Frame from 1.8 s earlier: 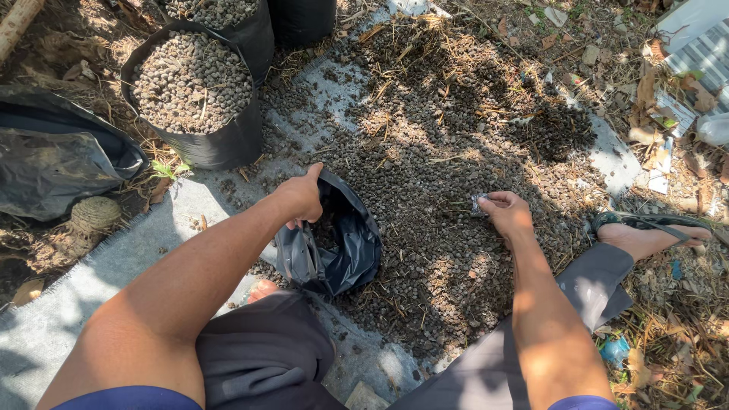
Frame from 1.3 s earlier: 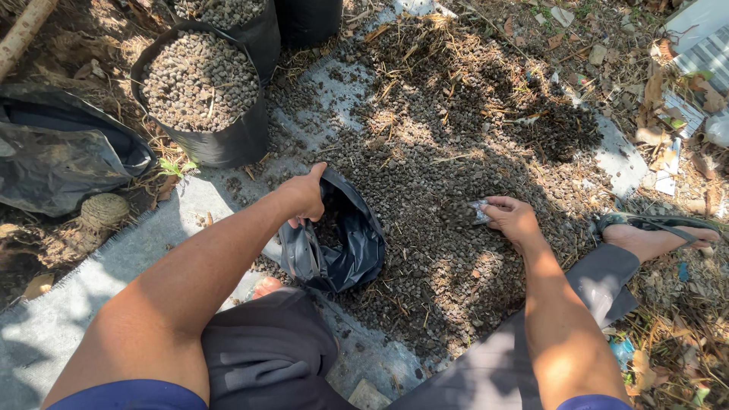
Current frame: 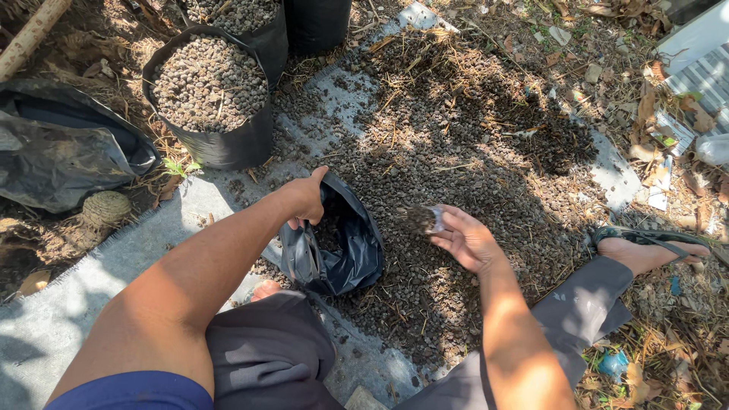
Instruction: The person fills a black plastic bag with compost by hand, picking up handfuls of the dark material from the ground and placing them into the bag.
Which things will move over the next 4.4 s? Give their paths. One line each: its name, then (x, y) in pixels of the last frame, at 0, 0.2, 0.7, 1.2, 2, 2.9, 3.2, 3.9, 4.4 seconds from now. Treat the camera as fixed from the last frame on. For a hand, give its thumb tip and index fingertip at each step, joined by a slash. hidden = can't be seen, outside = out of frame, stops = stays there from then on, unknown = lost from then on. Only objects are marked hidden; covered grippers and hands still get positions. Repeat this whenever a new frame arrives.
black plastic planter bag: (334, 237) (334, 238) (322, 233) (353, 232) (357, 239) (357, 241) (353, 240) (352, 233) (349, 232)
small clear plastic cup: (427, 220) (370, 224) (345, 234) (371, 235) (501, 233) (446, 226) (423, 224) (413, 209) (505, 211)
left hand: (312, 219)/(320, 163) (311, 218)/(320, 163) (303, 215)/(315, 160) (315, 223)/(328, 168) (350, 190)/(343, 190) (360, 187)/(349, 183) (350, 198)/(343, 174) (314, 201)/(320, 168) (318, 196)/(324, 164)
right hand: (447, 214)/(436, 206) (385, 221)/(385, 209) (348, 243)/(353, 226) (367, 240)/(373, 223) (504, 224)/(511, 216) (459, 222)/(451, 212) (444, 221)/(436, 210) (416, 216)/(427, 195) (508, 208)/(520, 202)

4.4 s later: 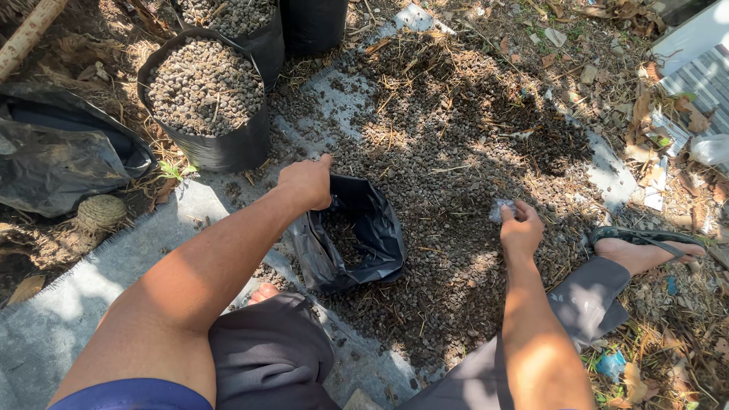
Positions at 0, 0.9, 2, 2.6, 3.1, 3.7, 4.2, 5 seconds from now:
small clear plastic cup: (502, 212) (438, 221) (363, 214) (487, 233) (479, 213) stops
right hand: (505, 208)/(517, 202) (440, 218)/(439, 211) (360, 228)/(365, 203) (487, 230)/(496, 218) (429, 205)/(440, 210) (474, 206)/(474, 211) (692, 119)/(682, 118) (470, 220)/(484, 197)

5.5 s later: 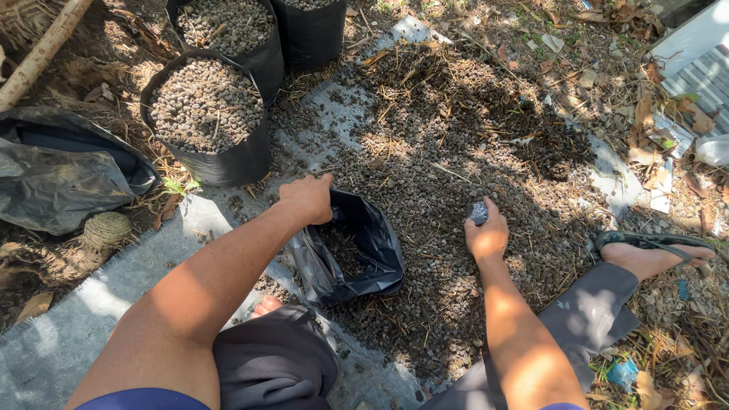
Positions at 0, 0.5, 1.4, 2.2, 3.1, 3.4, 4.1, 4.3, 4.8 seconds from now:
black plastic planter bag: (347, 247) (350, 249) (352, 251) (348, 245) (346, 257) (348, 259) stops
small clear plastic cup: (480, 213) (458, 216) (437, 229) (420, 237) (320, 301) (333, 298) (514, 285) (494, 278) (454, 261)
left hand: (320, 212)/(324, 183) (330, 212)/(331, 182) (358, 199)/(344, 204) (338, 220)/(304, 150) (307, 278)/(308, 204) (334, 273)/(322, 195) (346, 225)/(337, 193) stops
right hand: (471, 221)/(490, 195) (452, 215)/(464, 207) (439, 233)/(439, 225) (440, 232)/(435, 224) (323, 310)/(318, 287) (325, 308)/(326, 280) (511, 285)/(528, 276) (490, 279)/(504, 268) (452, 262)/(459, 252)

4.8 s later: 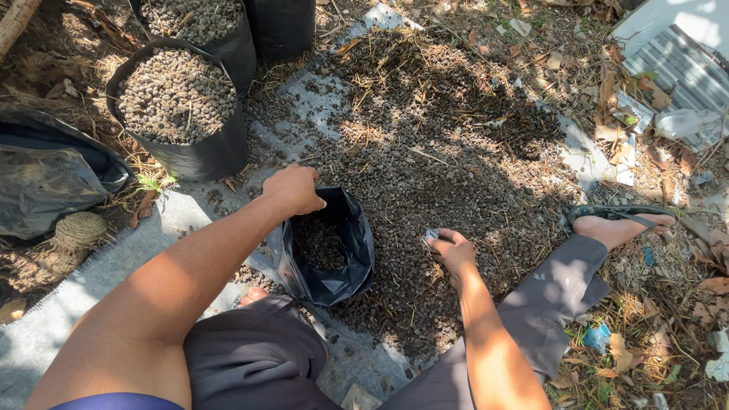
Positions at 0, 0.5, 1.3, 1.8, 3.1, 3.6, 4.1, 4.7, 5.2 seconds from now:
small clear plastic cup: (432, 237) (425, 238) (410, 218) (472, 228) (431, 230) (352, 232) (402, 219) (474, 210) (418, 218)
left hand: (323, 207)/(313, 178) (324, 207)/(313, 181) (320, 207)/(310, 185) (320, 209)/(312, 185) (321, 212)/(315, 186) (312, 209)/(310, 187) stops
right hand: (431, 240)/(438, 231) (438, 236)/(429, 224) (410, 232)/(423, 210) (467, 230)/(481, 220) (445, 230)/(437, 219) (358, 244)/(360, 219) (409, 228)/(421, 207) (474, 213)/(485, 203) (425, 218)/(424, 208)

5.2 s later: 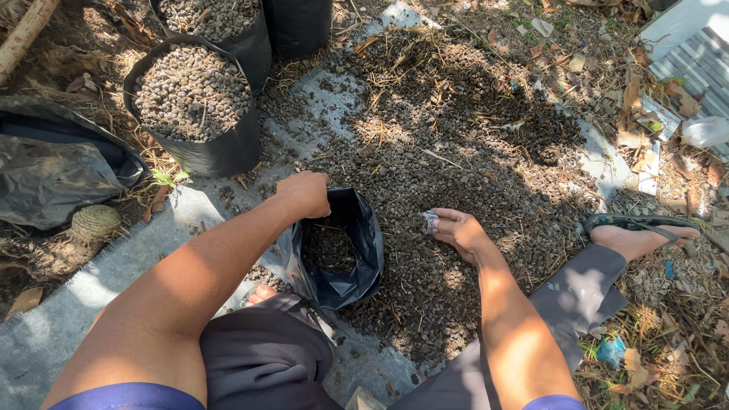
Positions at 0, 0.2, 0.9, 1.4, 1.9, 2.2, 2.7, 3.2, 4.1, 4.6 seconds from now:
small clear plastic cup: (429, 221) (432, 224) (364, 239) (406, 224) (493, 214) (458, 211) (465, 213) (473, 215) (442, 219) (438, 221)
small tan stone: hidden hidden (421, 216) (421, 216) (421, 216) (421, 216) (449, 217) (549, 171) stops
right hand: (437, 221)/(435, 210) (444, 224)/(436, 215) (370, 252)/(369, 226) (410, 241)/(420, 215) (494, 217)/(505, 207) (451, 217)/(460, 199) (452, 228)/(454, 224) (459, 218)/(478, 202) (440, 225)/(448, 209) (438, 225)/(437, 213)

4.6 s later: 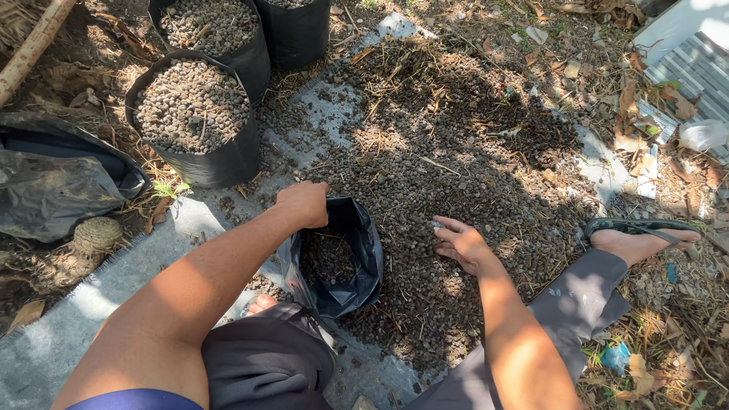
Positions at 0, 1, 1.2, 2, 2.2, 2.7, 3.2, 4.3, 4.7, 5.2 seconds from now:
small clear plastic cup: (436, 228) (349, 253) (340, 263) (327, 285) (382, 256) (493, 209) (436, 214) (413, 231) (338, 243) (454, 218)
left hand: (317, 218)/(322, 196) (304, 220)/(315, 194) (304, 218)/(315, 195) (314, 223)/(325, 198) (332, 225)/(333, 201) (346, 213)/(332, 209) (346, 216)/(336, 207) (320, 241)/(327, 184) (295, 238)/(327, 184) (319, 240)/(328, 195)
right hand: (437, 232)/(435, 220) (348, 265)/(351, 236) (336, 277)/(335, 245) (329, 302)/(326, 267) (383, 270)/(401, 243) (484, 207)/(507, 203) (430, 220)/(441, 207) (421, 234)/(414, 221) (337, 258)/(334, 228) (448, 224)/(464, 206)

